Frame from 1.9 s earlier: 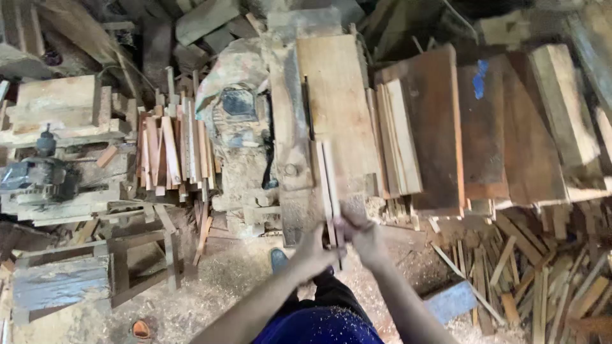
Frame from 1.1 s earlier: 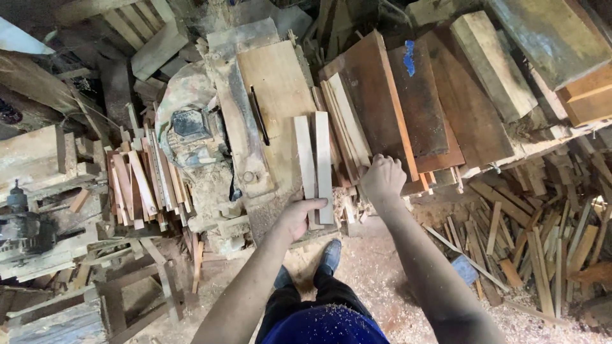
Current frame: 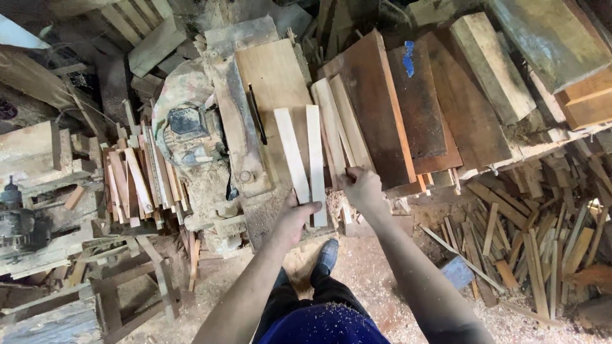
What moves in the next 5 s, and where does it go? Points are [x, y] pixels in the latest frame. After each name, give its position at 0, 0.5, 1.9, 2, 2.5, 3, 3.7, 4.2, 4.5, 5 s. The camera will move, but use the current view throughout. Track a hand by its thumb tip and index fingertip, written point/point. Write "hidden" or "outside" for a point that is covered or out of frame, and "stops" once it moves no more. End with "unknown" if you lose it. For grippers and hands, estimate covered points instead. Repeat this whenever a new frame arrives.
bunch of pale wooden slats: [305, 162] [313, 158] [301, 151] [301, 151] [306, 151] [306, 147] [312, 160] [307, 163] [310, 161] [228, 165]
pale wooden slat: [350, 122] [350, 119] [371, 132] [371, 132] [371, 132] [348, 134] [328, 150] [310, 155] [303, 152] [113, 188]
pale pinkish wooden slat: hidden hidden [339, 119] [339, 119] [371, 86] [368, 104] [368, 104] [368, 104] [368, 104] hidden
pale wooden slat: hidden hidden [324, 118] [323, 118] [360, 96] [353, 118] [353, 118] [347, 123] [336, 131] [336, 131]
pale wooden slat: hidden hidden hidden hidden [365, 93] [351, 113] stops
left hand: [317, 208]/[307, 197] [321, 207]/[312, 190] [321, 198]/[313, 183] [323, 202]/[313, 185] [323, 202]/[313, 182] [319, 193]/[311, 178] [333, 185]/[323, 185] [330, 191]/[318, 191] [329, 191]/[319, 189] [253, 229]/[243, 214]
right hand: [341, 176]/[343, 172] [359, 169]/[374, 164] [325, 170]/[353, 152] [325, 177]/[352, 148] [371, 144]/[393, 116] [352, 175]/[351, 179] [346, 187]/[358, 199] [357, 166]/[359, 172] [350, 181]/[352, 201] [249, 207]/[246, 205]

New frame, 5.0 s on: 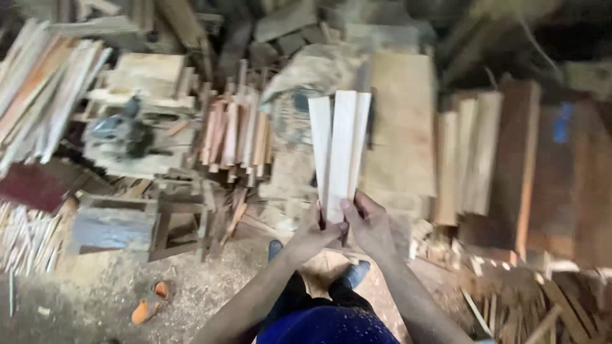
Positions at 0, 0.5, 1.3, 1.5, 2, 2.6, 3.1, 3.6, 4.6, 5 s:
bunch of pale wooden slats: [338, 155] [226, 129] [219, 133] stops
pale wooden slat: [340, 153] [143, 103] hidden hidden hidden hidden hidden hidden hidden hidden
pale pinkish wooden slat: hidden hidden hidden hidden [488, 139] [421, 159] [377, 199] [371, 197] [401, 158] [449, 163]
left hand: [348, 226]/[341, 207] [218, 149]/[205, 136] [240, 154]/[250, 155] [309, 174]/[318, 169] [447, 197]/[455, 184] [412, 191]/[409, 193] [371, 228]/[367, 223] [367, 231]/[365, 221] [392, 218]/[385, 211] [404, 206]/[401, 199]
right hand: [347, 202]/[344, 199] [232, 144]/[233, 148] [247, 158]/[251, 150] [312, 167]/[315, 158] [456, 194]/[481, 182] [394, 219]/[403, 215] [381, 186]/[383, 180] [372, 182]/[371, 176] [382, 168]/[401, 166] [403, 166]/[414, 171]

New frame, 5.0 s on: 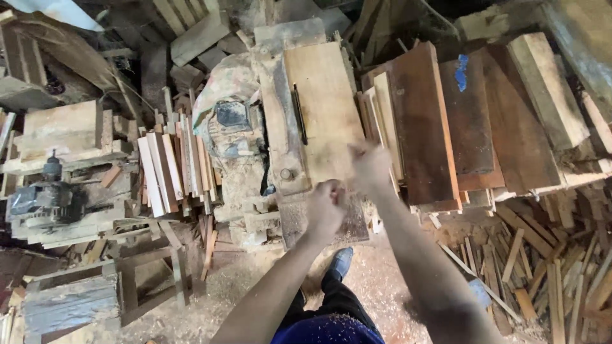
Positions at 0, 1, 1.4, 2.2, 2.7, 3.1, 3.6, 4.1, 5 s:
pale pinkish wooden slat: [379, 139] [379, 152] [379, 152] [379, 152] [379, 152] [379, 152] [379, 152] [379, 140] [320, 197]
left hand: [348, 191]/[344, 185] [283, 178]/[285, 178] [285, 182]/[285, 173] [290, 197]/[280, 184] [290, 199]/[280, 185] [292, 179]/[293, 172] [288, 178]/[290, 177] [382, 194]/[382, 197] [329, 257]/[317, 245]
right hand: [341, 153]/[352, 154] [302, 169]/[298, 164] [302, 169]/[299, 165] [296, 170]/[297, 164] [296, 171]/[299, 164] [303, 169]/[298, 162] [305, 170]/[299, 164] [386, 173]/[388, 168] [321, 181]/[321, 177]

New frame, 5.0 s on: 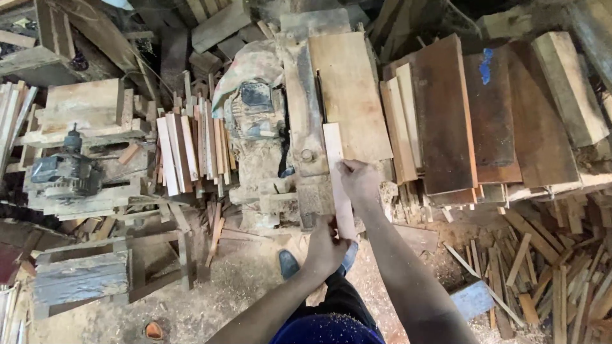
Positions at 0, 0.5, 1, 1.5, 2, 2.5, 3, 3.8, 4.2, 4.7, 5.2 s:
pale pinkish wooden slat: [338, 181] [338, 176] [336, 165] [332, 148] [328, 129] [330, 134] [343, 177] [338, 178] [336, 170] [330, 137] [327, 111]
left hand: [346, 238]/[335, 226] [340, 237]/[336, 216] [334, 222]/[335, 194] [335, 205]/[336, 180] [336, 186]/[337, 165] [343, 195]/[334, 182] [340, 193]/[340, 219] [349, 243]/[340, 196] [343, 233]/[336, 193] [342, 203]/[336, 172] [341, 176]/[328, 150]
right hand: [339, 166]/[339, 163] [336, 160]/[339, 157] [332, 152]/[335, 148] [335, 165]/[337, 160] [332, 148]/[334, 142] [340, 158]/[339, 156] [350, 190]/[353, 166] [338, 169]/[339, 163] [335, 162]/[337, 156] [338, 170]/[342, 162] [330, 142]/[333, 137]

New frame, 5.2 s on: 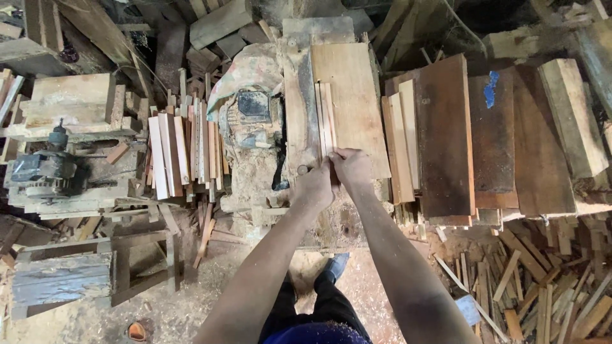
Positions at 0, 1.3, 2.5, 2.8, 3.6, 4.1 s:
pale pinkish wooden slat: [326, 124] [381, 166] [386, 155] [377, 159] [367, 159] [364, 163]
pale wooden slat: [402, 146] [402, 146] [399, 152] [390, 145] [380, 148] [377, 151]
pale wooden slat: [410, 131] [410, 131] [410, 131] [403, 131] [405, 138] [406, 150]
left hand: [337, 193]/[326, 164] [383, 210]/[381, 198] [404, 186]/[387, 177] [384, 191]/[368, 177] [374, 189]/[360, 179] [369, 193]/[356, 182]
right hand: [327, 157]/[331, 151] [397, 174]/[396, 176] [413, 179]/[410, 185] [406, 181]/[415, 180] [413, 180]/[412, 175] [418, 183]/[414, 183]

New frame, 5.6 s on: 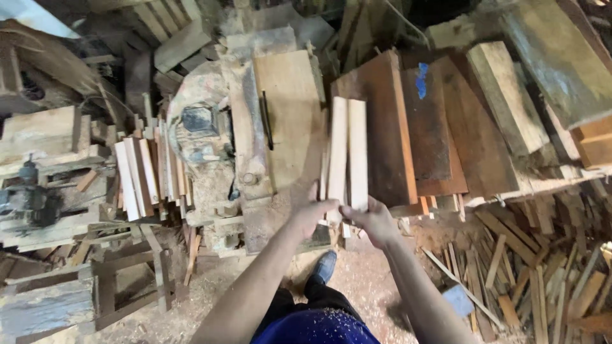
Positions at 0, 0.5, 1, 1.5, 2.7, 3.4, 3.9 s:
pale pinkish wooden slat: [324, 167] [166, 172] [108, 173] [124, 164] [156, 157] [156, 157] hidden
pale wooden slat: [338, 153] [181, 161] [121, 170] [146, 160] hidden hidden hidden
pale wooden slat: [358, 155] [195, 155] [124, 170] [155, 157] [163, 162] stops
thin pale wooden strip: hidden hidden hidden hidden [341, 135] [338, 133] [226, 136]
left hand: [348, 203]/[319, 179] [203, 219]/[184, 193] [138, 198]/[133, 188] [149, 196]/[139, 189] [348, 183]/[345, 172] [353, 165]/[348, 166] [232, 181]/[236, 173]
right hand: [340, 209]/[348, 205] [213, 220]/[228, 212] [137, 200]/[146, 196] [163, 195]/[177, 179] [347, 185]/[352, 184] [349, 185]/[353, 181] [244, 184]/[244, 177]

